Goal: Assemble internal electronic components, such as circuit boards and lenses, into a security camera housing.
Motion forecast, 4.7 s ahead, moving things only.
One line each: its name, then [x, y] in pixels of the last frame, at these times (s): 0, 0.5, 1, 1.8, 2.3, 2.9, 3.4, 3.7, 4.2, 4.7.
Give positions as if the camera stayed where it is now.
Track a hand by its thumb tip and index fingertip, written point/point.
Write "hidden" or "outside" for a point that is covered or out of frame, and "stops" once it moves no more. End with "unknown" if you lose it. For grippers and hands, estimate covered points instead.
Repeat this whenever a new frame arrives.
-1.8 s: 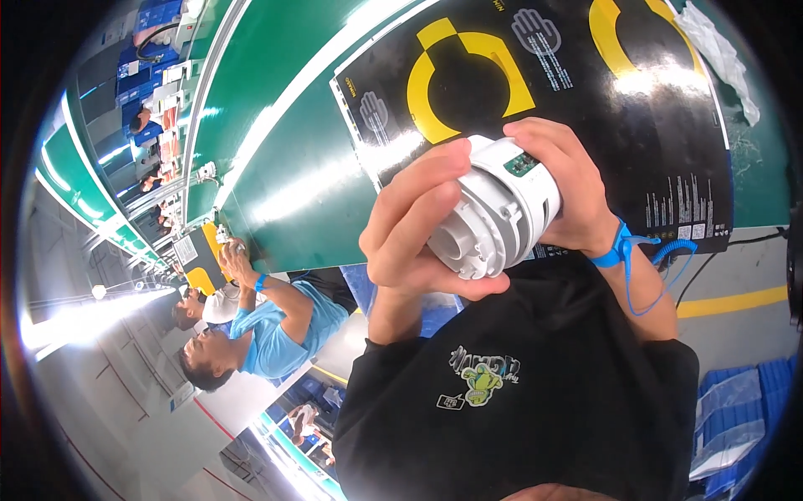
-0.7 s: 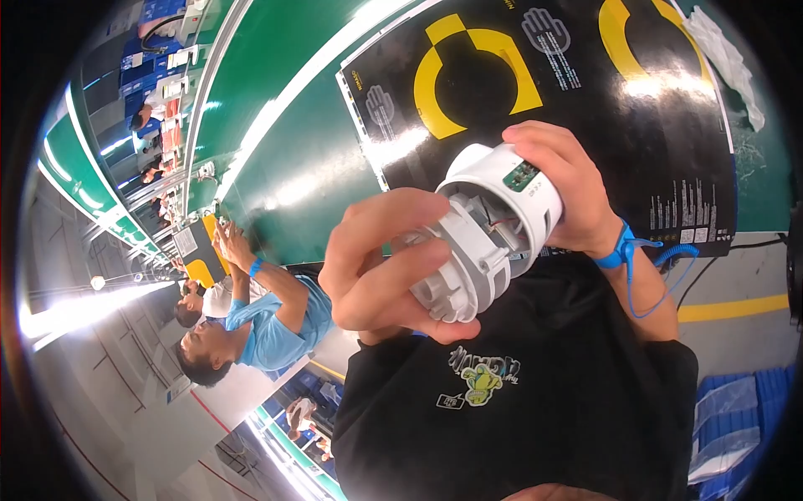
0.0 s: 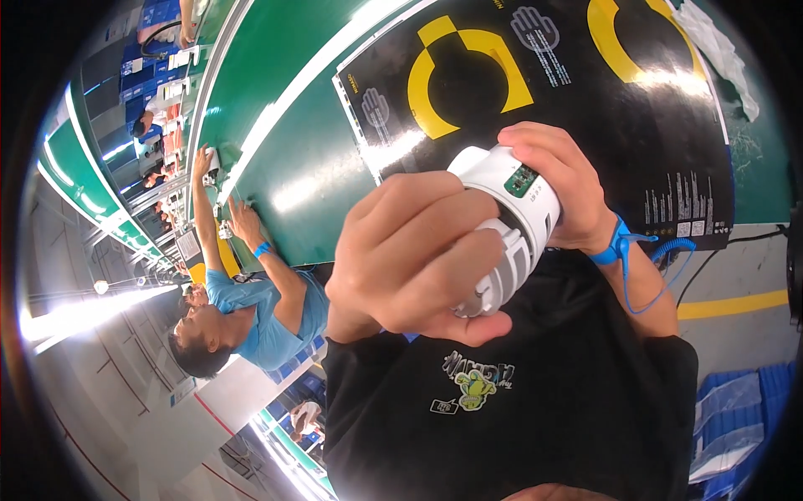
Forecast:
white camera housing: [514, 198] [512, 202] [515, 188] [538, 204] [538, 209] [533, 210] [520, 188] [518, 192] [507, 198] [518, 185]
white motor base assembly: [489, 266] [473, 258] [468, 229] [483, 193] [487, 201] [483, 214] [471, 232] [475, 236] [462, 249] [462, 217]
left hand: [517, 306]/[490, 231] [516, 332]/[468, 220] [518, 286]/[485, 180] [503, 210]/[524, 138] [500, 216]/[520, 145] [499, 269]/[511, 166] [520, 304]/[510, 265] [527, 298]/[461, 241] [508, 296]/[468, 256] [516, 259]/[482, 164]
right hand: [496, 212]/[512, 145] [493, 208]/[513, 149] [490, 217]/[504, 136] [500, 259]/[490, 139] [506, 263]/[490, 144] [502, 271]/[481, 151] [491, 214]/[508, 138] [494, 211]/[515, 141] [490, 215]/[506, 148] [490, 223]/[499, 133]

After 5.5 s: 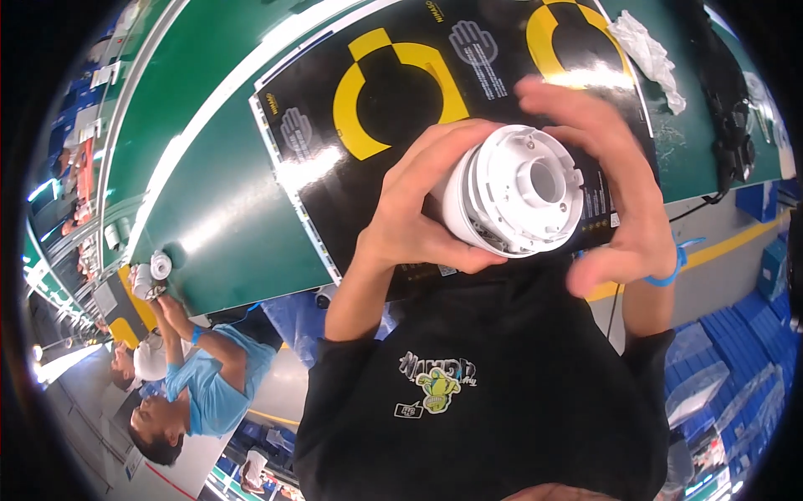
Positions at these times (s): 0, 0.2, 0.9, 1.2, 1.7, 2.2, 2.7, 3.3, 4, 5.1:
white camera housing: [470, 200] [457, 197] [452, 197] [439, 189] [461, 170] [496, 193] [484, 207] [491, 208] [482, 189] [493, 191]
white motor base assembly: [527, 188] [516, 191] [508, 193] [493, 185] [456, 225] [469, 244] [469, 263] [428, 239] [436, 235] [502, 279]
left hand: [502, 248]/[492, 129] [493, 246]/[490, 131] [482, 251]/[488, 133] [476, 245]/[475, 127] [457, 307]/[434, 142] [510, 302]/[489, 211] [499, 294]/[498, 235] [457, 274]/[441, 164] [451, 299]/[417, 202] [521, 338]/[533, 341]
right hand: [558, 294]/[550, 108] [524, 267]/[502, 150] [498, 285]/[498, 154] [485, 267]/[479, 153] [466, 239]/[473, 152] [473, 243]/[491, 170] [466, 263]/[479, 179] [484, 236]/[504, 159] [499, 231]/[474, 191] [503, 245]/[509, 226]

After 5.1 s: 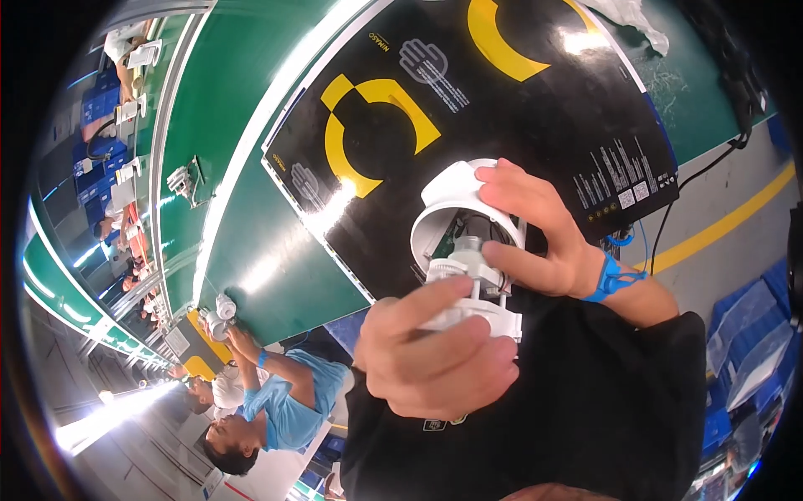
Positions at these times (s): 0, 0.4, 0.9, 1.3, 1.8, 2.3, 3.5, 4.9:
white camera housing: [464, 213] [469, 221] [469, 214] [469, 208] [458, 213] [454, 208] [458, 229] [483, 229]
white motor base assembly: [469, 301] [473, 302] [469, 289] [471, 263] [459, 279] [454, 277] [430, 263] [450, 240]
left hand: [498, 353]/[501, 357] [511, 345]/[526, 345] [499, 317]/[521, 327] [499, 306]/[518, 313] [512, 313]/[480, 273] [495, 317]/[494, 268] [486, 273]/[458, 207] [479, 285]/[454, 147]
right hand: [491, 259]/[479, 246] [495, 263]/[500, 245] [493, 256]/[497, 233] [487, 263]/[495, 237] [473, 273]/[492, 212] [473, 270]/[495, 213] [468, 274]/[465, 202] [458, 278]/[454, 183]

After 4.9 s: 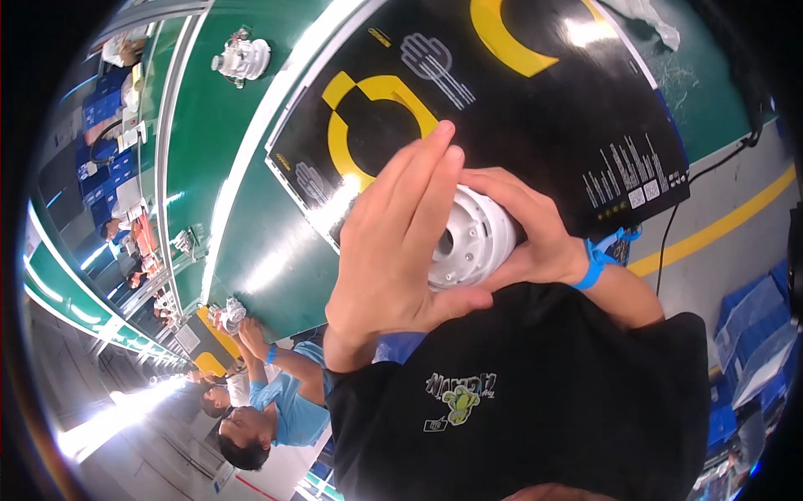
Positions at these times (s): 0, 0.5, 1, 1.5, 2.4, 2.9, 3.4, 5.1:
white camera housing: [492, 228] [368, 37] outside stops
white motor base assembly: [458, 240] [331, 14] outside outside hidden hidden hidden hidden
white camera housing: hidden outside outside outside [410, 176] [293, 204] [304, 182] [318, 161]
white motor base assembly: [245, 59] [245, 59] [245, 59] [236, 102] [409, 226] stops
long green circuit board: hidden hidden hidden hidden [304, 98] [368, 58] [412, 84] [443, 184]
left hand: [488, 290]/[459, 147] [334, 7]/[313, 3] outside [247, 94]/[221, 118] [332, 278]/[355, 172] [338, 191]/[261, 212] [351, 185]/[274, 180] [308, 181]/[299, 134]
right hand: [466, 281]/[460, 184] [495, 163]/[495, 80] [502, 151]/[489, 111] [508, 140]/[499, 88] [455, 153]/[416, 140] [354, 34]/[349, 29] [431, 74]/[422, 66] unknown

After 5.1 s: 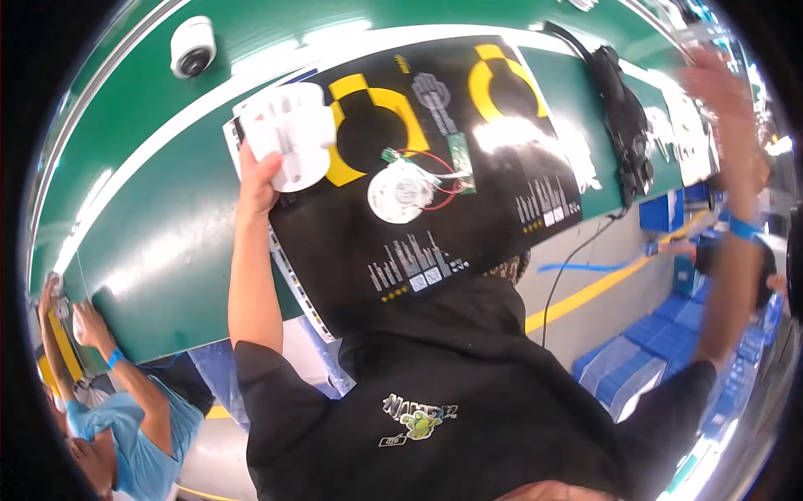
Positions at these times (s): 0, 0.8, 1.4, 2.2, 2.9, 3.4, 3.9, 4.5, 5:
white camera housing: [289, 135] [309, 131] [337, 148] [342, 158] [345, 156] [344, 152] [345, 158] [351, 153] [352, 158]
small green circuit board: [394, 157] [417, 162] [473, 125] [383, 109] [381, 110] [364, 107] [369, 111] [365, 121] [363, 127]
long green circuit board: [462, 163] [462, 163] [466, 152] [407, 123] [404, 124] [399, 118] [394, 114] [407, 125] [415, 132]
left hand: [279, 145]/[278, 106] [315, 177]/[300, 109] [361, 204]/[310, 114] [364, 209]/[327, 121] [362, 202]/[328, 118] [363, 203]/[329, 118] [364, 205]/[338, 121] [370, 202]/[348, 120] [359, 212]/[341, 124]

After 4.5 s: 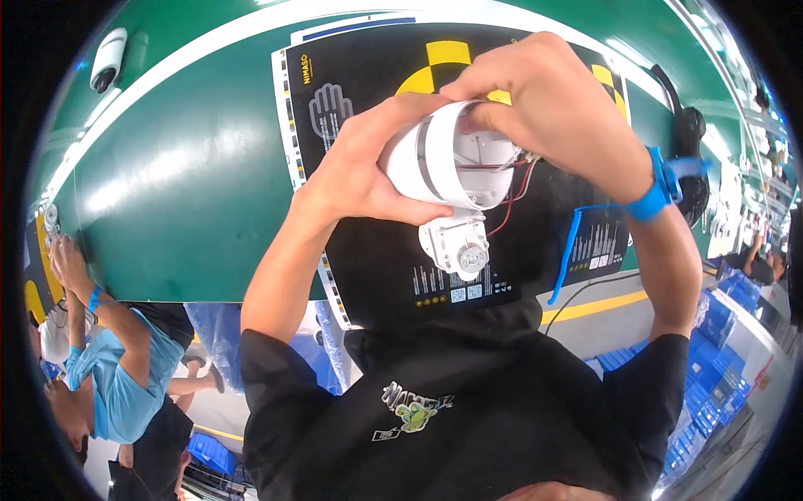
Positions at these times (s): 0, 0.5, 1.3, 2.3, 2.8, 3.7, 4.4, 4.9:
white camera housing: [449, 157] [440, 157] [430, 175] [411, 197] [403, 200] [417, 185] [419, 196] [414, 214]
small green circuit board: [468, 115] [456, 116] [450, 146] [432, 171] [422, 162] [442, 157] [445, 167] [436, 172]
long green circuit board: [522, 144] [517, 146] [516, 212] [458, 250] [456, 257] [471, 232] [454, 228] [431, 240]
left hand: [441, 210]/[449, 107] [423, 214]/[437, 108] [403, 235]/[438, 129] [373, 251]/[424, 146] [373, 260]/[416, 147] [398, 248]/[425, 142] [397, 247]/[432, 150] [387, 262]/[428, 179]
right hand: [476, 111]/[461, 94] [500, 121]/[459, 92] [548, 203]/[571, 180] [523, 266]/[532, 261] [526, 273]/[534, 274] [490, 241]/[468, 138] [455, 240]/[440, 145] [430, 245]/[368, 133]

